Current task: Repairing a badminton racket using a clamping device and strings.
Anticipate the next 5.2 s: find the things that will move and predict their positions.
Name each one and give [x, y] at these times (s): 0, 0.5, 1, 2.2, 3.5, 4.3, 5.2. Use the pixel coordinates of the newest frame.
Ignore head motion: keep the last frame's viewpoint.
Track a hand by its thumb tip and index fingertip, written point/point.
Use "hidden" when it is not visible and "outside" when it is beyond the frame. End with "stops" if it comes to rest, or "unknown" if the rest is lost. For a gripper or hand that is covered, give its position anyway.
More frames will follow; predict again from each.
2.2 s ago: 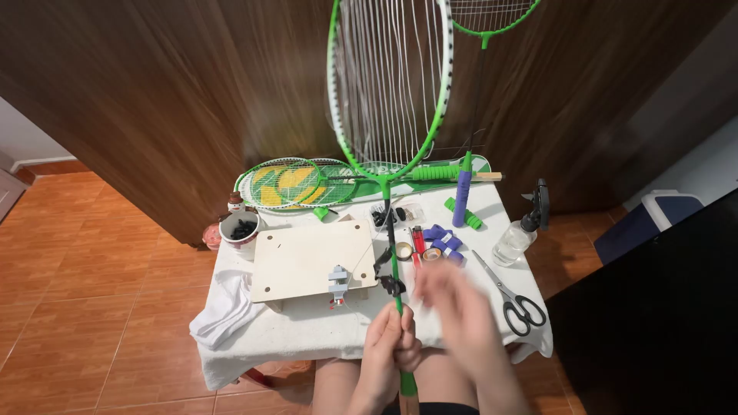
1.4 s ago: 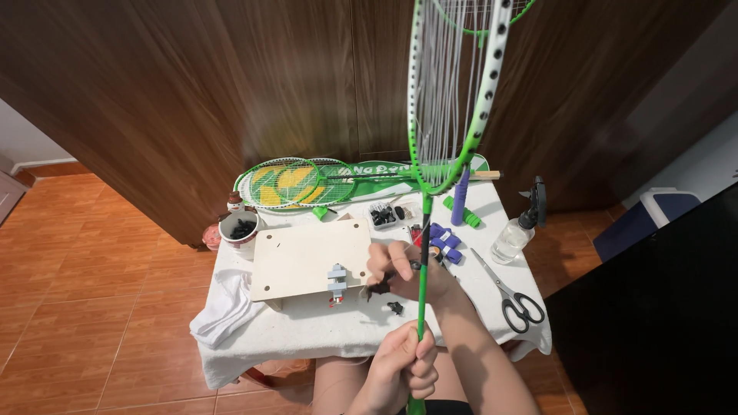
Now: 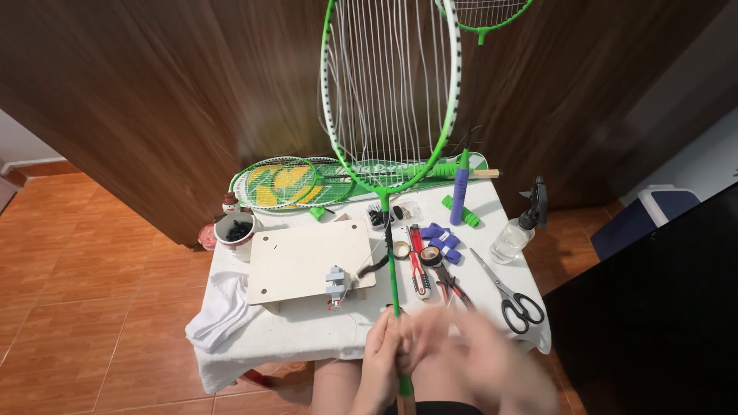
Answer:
green and white badminton racket with loose strings: [384, 198] [408, 208] [416, 209] [394, 193] [395, 201] [421, 212] [397, 206]
long crumpled strip of black tape: [375, 265] [385, 283] [381, 294] [383, 271] [395, 265] [396, 263] [385, 263]
left hand: [394, 318]/[403, 335] [404, 334]/[409, 354] [406, 336]/[413, 357] [401, 314]/[404, 316] [399, 318]/[409, 336] [412, 324]/[417, 315] [403, 326]/[416, 334]
right hand: [430, 354]/[408, 330] [399, 270]/[389, 257] [406, 265]/[413, 279] [389, 365]/[396, 296] [409, 263]/[404, 247] [407, 275]/[406, 262] [429, 245]/[427, 232]

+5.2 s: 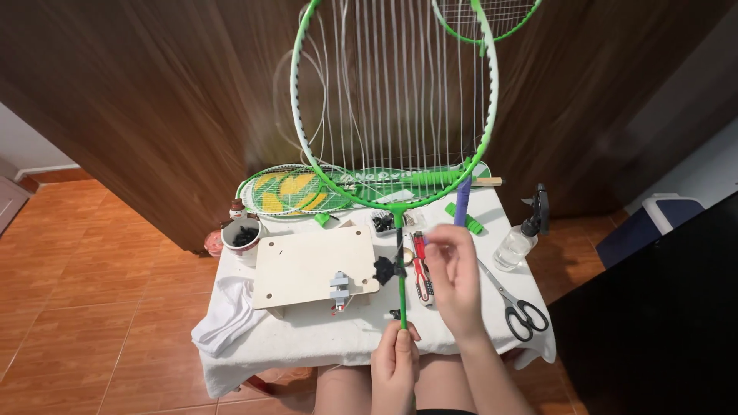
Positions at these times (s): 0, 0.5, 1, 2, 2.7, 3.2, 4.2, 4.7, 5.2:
green and white badminton racket with loose strings: [398, 212] [420, 213] [404, 214] [426, 223] [385, 231] [411, 224] [429, 223] [437, 215] [436, 229]
long crumpled strip of black tape: [386, 269] [411, 266] [390, 264] [408, 276] [424, 260] [414, 268] [432, 266] [396, 267] [413, 291]
left hand: [404, 332]/[417, 340] [405, 328]/[413, 328] [397, 327]/[405, 329] [409, 343]/[421, 357] [385, 349]/[397, 364] [397, 343]/[405, 358] [400, 337]/[408, 346] [408, 342]/[408, 329] [415, 355]/[429, 376]
right hand: [428, 250]/[426, 237] [390, 294]/[389, 273] [430, 276]/[433, 256] [416, 265]/[392, 263] [478, 247]/[466, 240] [437, 256]/[420, 229] [438, 274]/[437, 271] [402, 338]/[383, 298] [444, 260]/[429, 256]

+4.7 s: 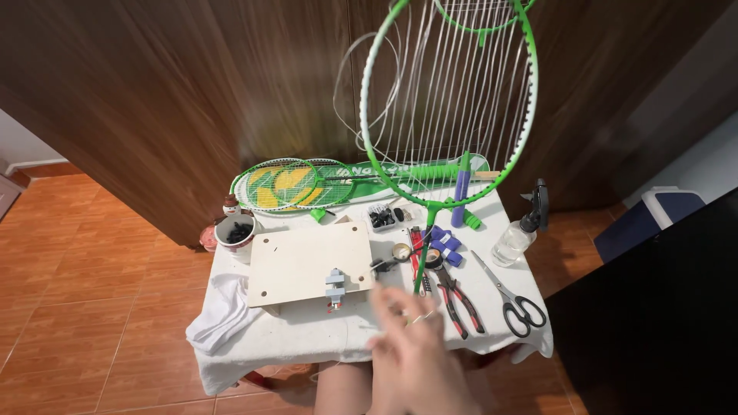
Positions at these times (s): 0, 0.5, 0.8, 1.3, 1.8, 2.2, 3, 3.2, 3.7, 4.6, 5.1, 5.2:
green and white badminton racket with loose strings: [432, 210] [431, 224] [440, 230] [430, 230] [440, 230] [437, 226] [441, 236] [440, 236] [442, 239] [443, 236] [459, 242] [476, 243]
long crumpled strip of black tape: [392, 263] [408, 287] [407, 300] [430, 261] [447, 283] [427, 264] [406, 301] [407, 307] [419, 299] [447, 261] [449, 285] [470, 283]
left hand: [404, 337]/[405, 325] [411, 351]/[425, 372] [414, 356]/[427, 379] [412, 357]/[422, 375] [414, 346]/[424, 361] [418, 344]/[425, 334] [417, 357]/[434, 377] [417, 358]/[432, 379] [419, 363]/[432, 384] [423, 359]/[434, 378] [430, 357]/[439, 376] [435, 358]/[444, 377]
right hand: [397, 335]/[377, 296] [439, 256]/[424, 251] [437, 270]/[430, 281] [434, 260]/[433, 256] [456, 273]/[453, 272] [416, 296]/[423, 273] [422, 267]/[414, 281] [432, 277]/[430, 284] [432, 277]/[424, 272] [451, 261]/[454, 251] [463, 280]/[466, 277] [480, 275]/[484, 271]

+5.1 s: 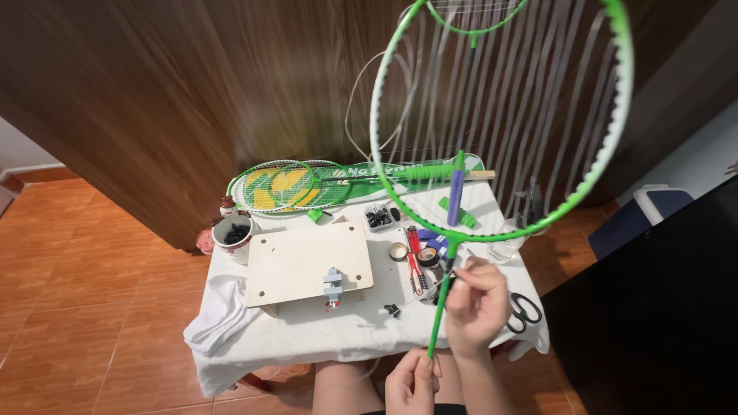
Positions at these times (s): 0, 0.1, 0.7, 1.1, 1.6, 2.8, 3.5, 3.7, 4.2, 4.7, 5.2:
green and white badminton racket with loose strings: [454, 241] [471, 242] [431, 237] [390, 254] [371, 250] [401, 265] [415, 280] [414, 278] [412, 278] [404, 277] [394, 289]
long crumpled strip of black tape: [445, 282] [465, 281] [441, 295] [415, 301] [399, 307] [417, 335] [431, 357] [424, 350] [369, 326] [374, 316] [371, 315]
left hand: [427, 356]/[436, 374] [431, 357]/[440, 375] [410, 346]/[422, 352] [396, 319]/[408, 321] [369, 288]/[390, 306] [403, 312]/[410, 327] [421, 340]/[424, 317] [422, 335]/[427, 321] [393, 314]/[421, 331] [394, 318]/[409, 337] [386, 318]/[402, 335]
right hand: [458, 277]/[461, 274] [475, 272]/[479, 269] [459, 271]/[436, 256] [405, 278]/[396, 279] [387, 278]/[383, 281] [421, 293]/[411, 274] [421, 297]/[414, 313] [415, 300]/[404, 300] [402, 323]/[411, 313] [387, 278]/[385, 267] [382, 307]/[381, 308]

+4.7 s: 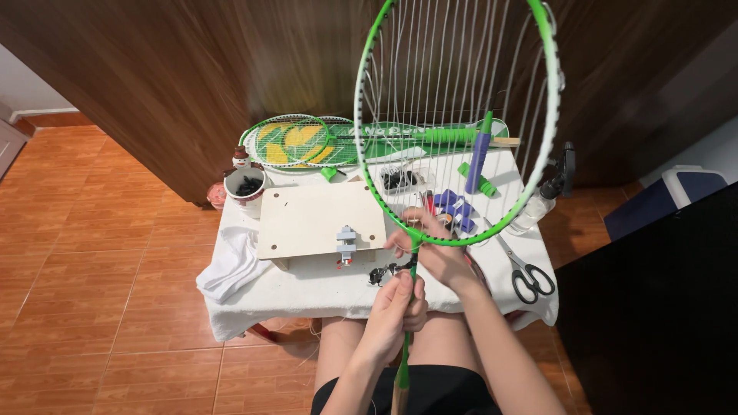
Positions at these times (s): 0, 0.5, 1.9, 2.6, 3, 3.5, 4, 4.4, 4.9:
green and white badminton racket with loose strings: [416, 239] [405, 250] [375, 240] [327, 220] [312, 244] [315, 250] [350, 238] [349, 245] [341, 255]
long crumpled strip of black tape: [383, 274] [380, 273] [372, 282] [395, 270] [402, 266] [401, 273] [386, 291] [390, 303] [387, 313]
left hand: [403, 277]/[417, 296] [395, 277]/[410, 294] [411, 294]/[395, 266] [341, 266]/[354, 260] [322, 284]/[339, 279] [323, 287]/[340, 283] [377, 293]/[376, 275] [378, 301]/[373, 273] [374, 308]/[376, 303]
right hand: [398, 239]/[397, 228] [392, 266]/[391, 267] [362, 316]/[369, 285] [429, 371]/[425, 357] [408, 266]/[406, 258] [406, 281]/[405, 269] [393, 290]/[393, 286] [403, 294]/[394, 292] [406, 312]/[410, 282]

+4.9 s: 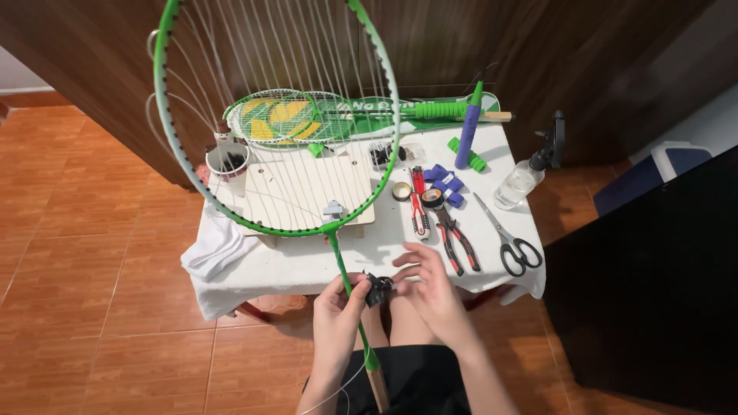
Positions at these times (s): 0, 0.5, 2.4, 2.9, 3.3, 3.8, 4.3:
green and white badminton racket with loose strings: [331, 232] [354, 243] hidden hidden hidden [394, 176] [388, 187]
long crumpled strip of black tape: [378, 288] [434, 283] hidden hidden hidden hidden hidden
left hand: [365, 283]/[367, 279] [385, 299]/[383, 272] [357, 242]/[359, 241] [357, 293]/[352, 275] [313, 314]/[322, 293] [407, 279]/[404, 257] [398, 290]/[408, 270]
right hand: [397, 286]/[401, 256] [432, 291]/[437, 275] unknown

